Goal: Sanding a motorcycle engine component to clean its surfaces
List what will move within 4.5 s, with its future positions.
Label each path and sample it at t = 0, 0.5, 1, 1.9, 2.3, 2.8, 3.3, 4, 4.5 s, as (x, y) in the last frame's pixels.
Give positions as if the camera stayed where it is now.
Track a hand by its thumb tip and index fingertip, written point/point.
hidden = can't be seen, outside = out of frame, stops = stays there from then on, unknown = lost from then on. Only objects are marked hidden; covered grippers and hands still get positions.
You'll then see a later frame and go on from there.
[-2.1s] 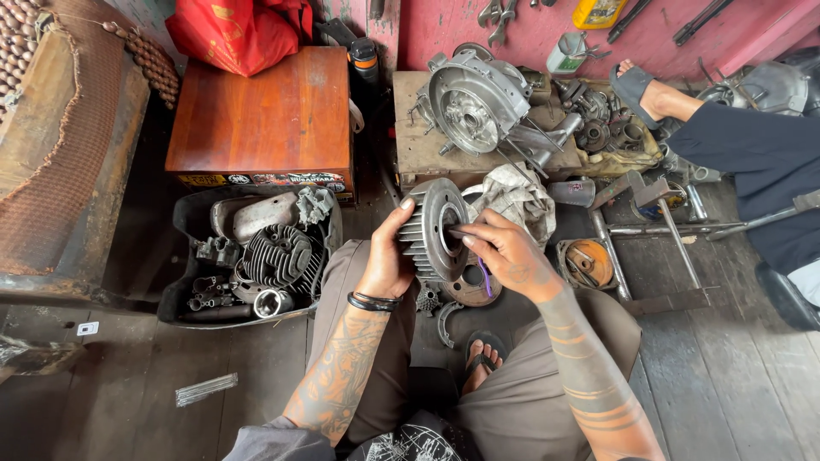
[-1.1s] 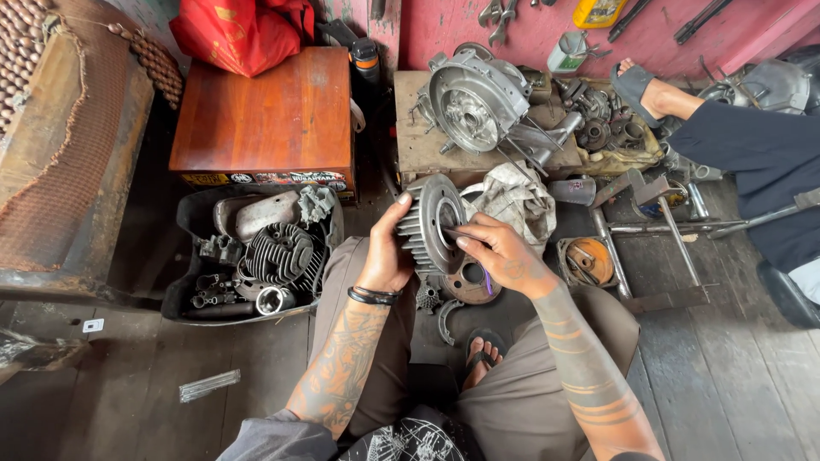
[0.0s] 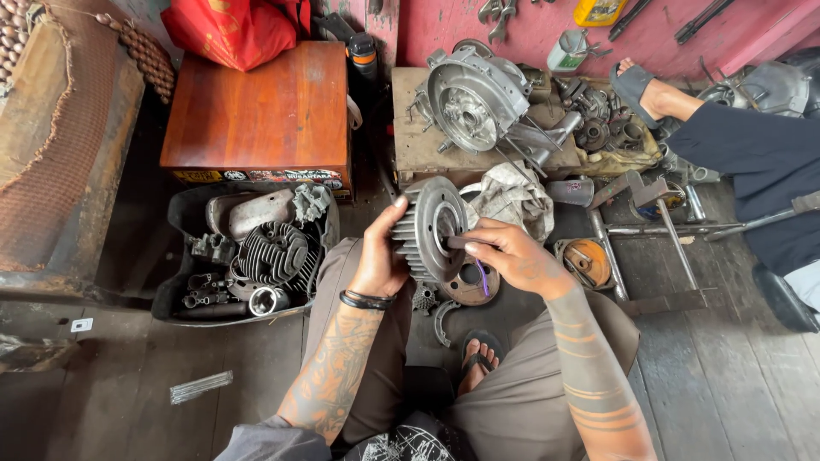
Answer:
folded brown sandpaper piece: (457, 242) (458, 241) (454, 241) (459, 235) (462, 233) (458, 242) (618, 181) (594, 206) (592, 207)
left hand: (401, 195)/(418, 203) (400, 195)/(417, 203) (400, 195)/(414, 201) (403, 193)/(421, 203) (406, 195)/(422, 202) (405, 197)/(418, 203) (391, 207)/(419, 197) (371, 206)/(406, 196) (367, 204)/(399, 197)
right hand: (466, 245)/(453, 245) (465, 247)/(452, 247) (462, 247)/(446, 247) (470, 238)/(454, 241) (470, 239)/(459, 238) (464, 243)/(453, 244) (618, 189)/(614, 191) (588, 211)/(575, 209) (585, 211)/(578, 196)

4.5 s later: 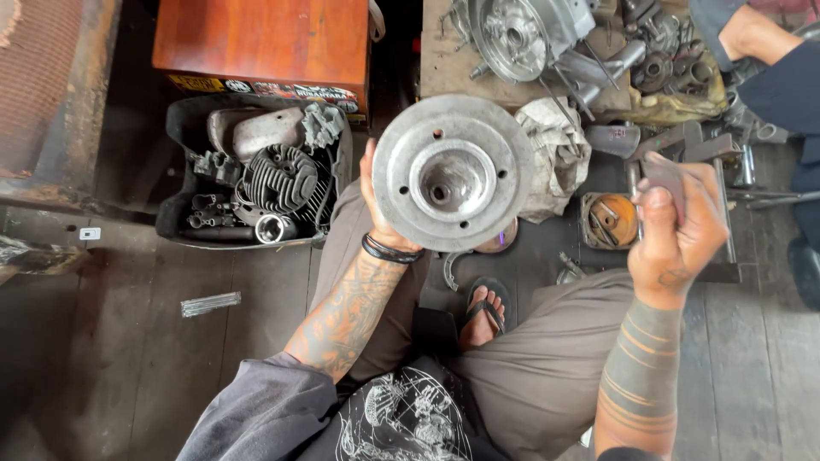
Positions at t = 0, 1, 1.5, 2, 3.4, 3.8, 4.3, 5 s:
round finned metal cylinder head: (452, 174) (466, 188) (467, 184) (472, 185) (479, 169) (467, 165) stops
folded brown sandpaper piece: (664, 181) (686, 181) (701, 176) (704, 171) (497, 175) (491, 181) stops
left hand: (384, 141)/(424, 138) (381, 143)/(413, 146) (383, 153)/(412, 159) (385, 154)/(416, 158) (427, 143)/(456, 129) (440, 137)/(455, 115) (430, 127)/(450, 126) (433, 121)/(446, 130)
right hand: (655, 186)/(647, 162) (678, 180)/(672, 160) (693, 182)/(687, 160) (694, 175)/(679, 167) (506, 195)/(491, 170) (496, 195)/(489, 182) (496, 189)/(480, 186) (500, 192)/(482, 179)

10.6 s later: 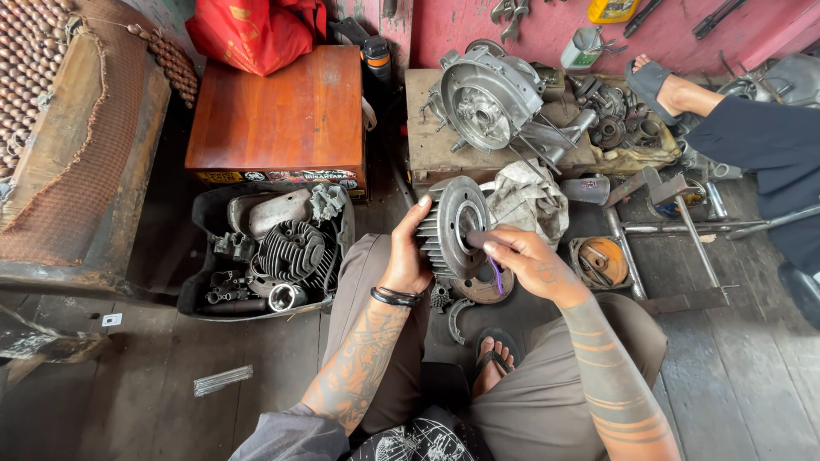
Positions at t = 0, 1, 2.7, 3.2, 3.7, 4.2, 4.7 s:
round finned metal cylinder head: (454, 228) (452, 228) (327, 239) (310, 232) (441, 228) (410, 233) (430, 236)
folded brown sandpaper piece: (477, 239) (475, 241) hidden hidden (786, 266) (499, 217) (459, 254)
left hand: (427, 193)/(445, 200) (423, 194)/(439, 204) (270, 241)/(292, 196) (261, 244)/(284, 196) (374, 205)/(409, 189) (365, 225)/(381, 183) (391, 230)/(404, 185)

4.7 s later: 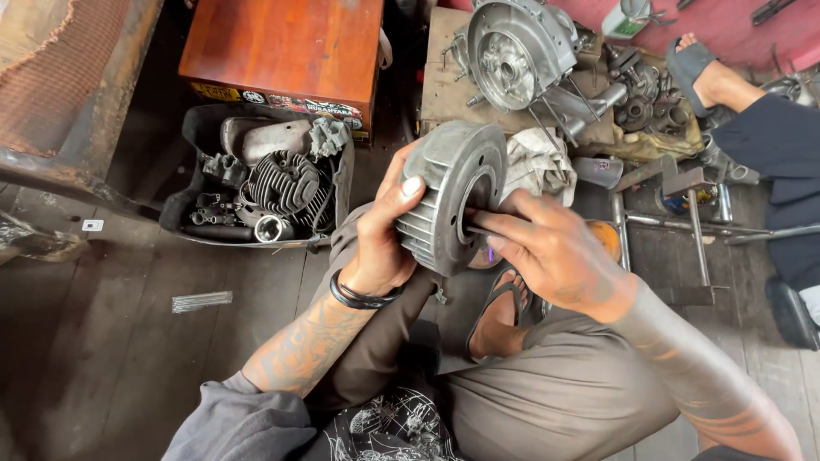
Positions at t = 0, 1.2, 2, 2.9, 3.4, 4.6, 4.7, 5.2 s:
left hand: (411, 183)/(432, 135) (411, 155)/(448, 150) (405, 173)/(437, 134) (408, 170)/(433, 142) stops

